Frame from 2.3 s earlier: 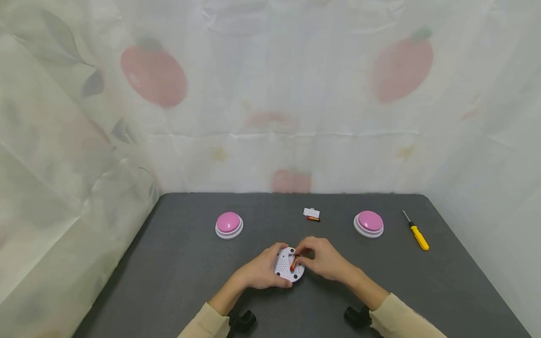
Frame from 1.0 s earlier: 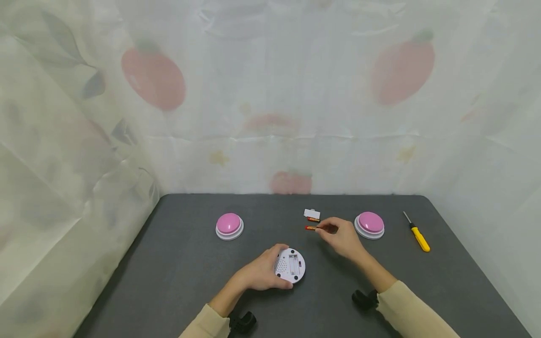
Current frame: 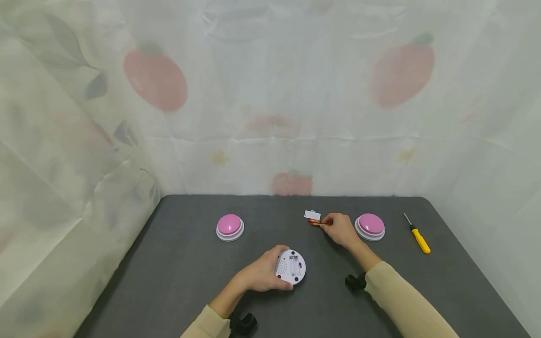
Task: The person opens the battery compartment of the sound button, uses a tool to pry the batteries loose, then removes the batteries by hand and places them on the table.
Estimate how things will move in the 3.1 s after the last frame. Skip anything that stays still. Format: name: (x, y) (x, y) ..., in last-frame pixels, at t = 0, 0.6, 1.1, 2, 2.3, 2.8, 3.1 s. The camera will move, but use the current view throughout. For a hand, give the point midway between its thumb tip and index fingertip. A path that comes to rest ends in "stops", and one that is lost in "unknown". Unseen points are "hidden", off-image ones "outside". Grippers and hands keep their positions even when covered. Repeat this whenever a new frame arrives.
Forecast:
pink and white sound button: (291, 267) (291, 267) (291, 267) (287, 259) (286, 247) (285, 232) (286, 224)
left hand: (285, 270) (286, 270) (285, 266) (276, 260) (275, 249) (273, 234) (273, 226)
right hand: (317, 226) (316, 227) (302, 250) (290, 262) (290, 250) (289, 235) (288, 228)

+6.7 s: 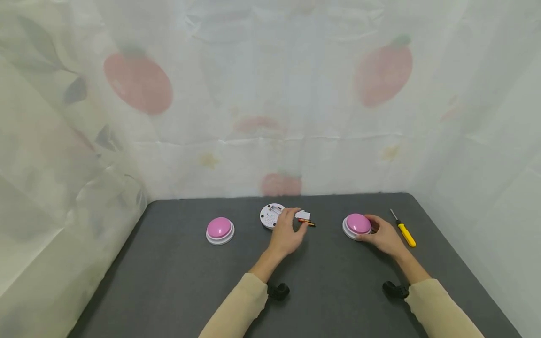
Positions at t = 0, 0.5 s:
left hand: (298, 217) (326, 227)

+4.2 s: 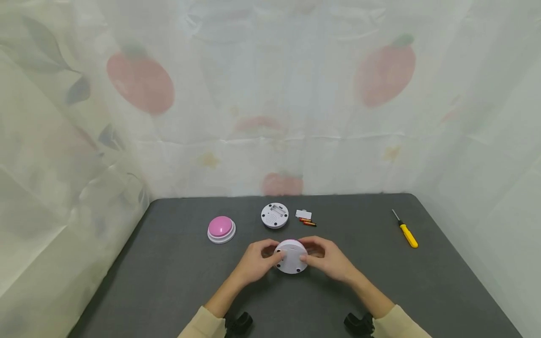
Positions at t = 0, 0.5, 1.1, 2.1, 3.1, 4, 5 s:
white battery cover: (293, 251) (293, 251) (293, 251) (293, 251) (298, 253) (307, 247) (348, 214)
left hand: (279, 252) (281, 254) (287, 256) (287, 261) stops
right hand: (293, 251) (291, 252) (295, 251) (296, 252) (291, 256) (304, 247) (347, 213)

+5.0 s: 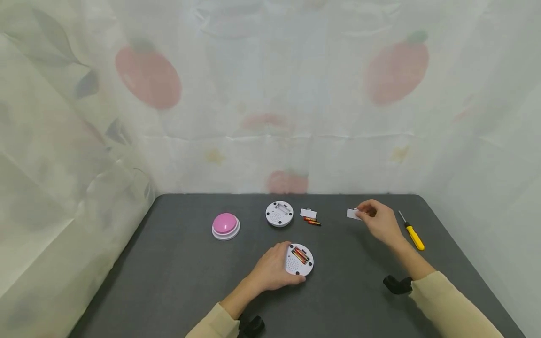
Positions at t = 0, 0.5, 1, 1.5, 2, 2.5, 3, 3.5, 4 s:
white battery cover: (354, 214) (371, 208) (373, 216) stops
yellow-handled screwdriver: (411, 231) (411, 231) (411, 231) (411, 231) (411, 229) (411, 227) (411, 230) (402, 223) (387, 215)
right hand: (353, 213) (370, 207) (372, 213) (371, 213) (382, 215) (406, 228) (410, 236) (403, 230) (386, 221)

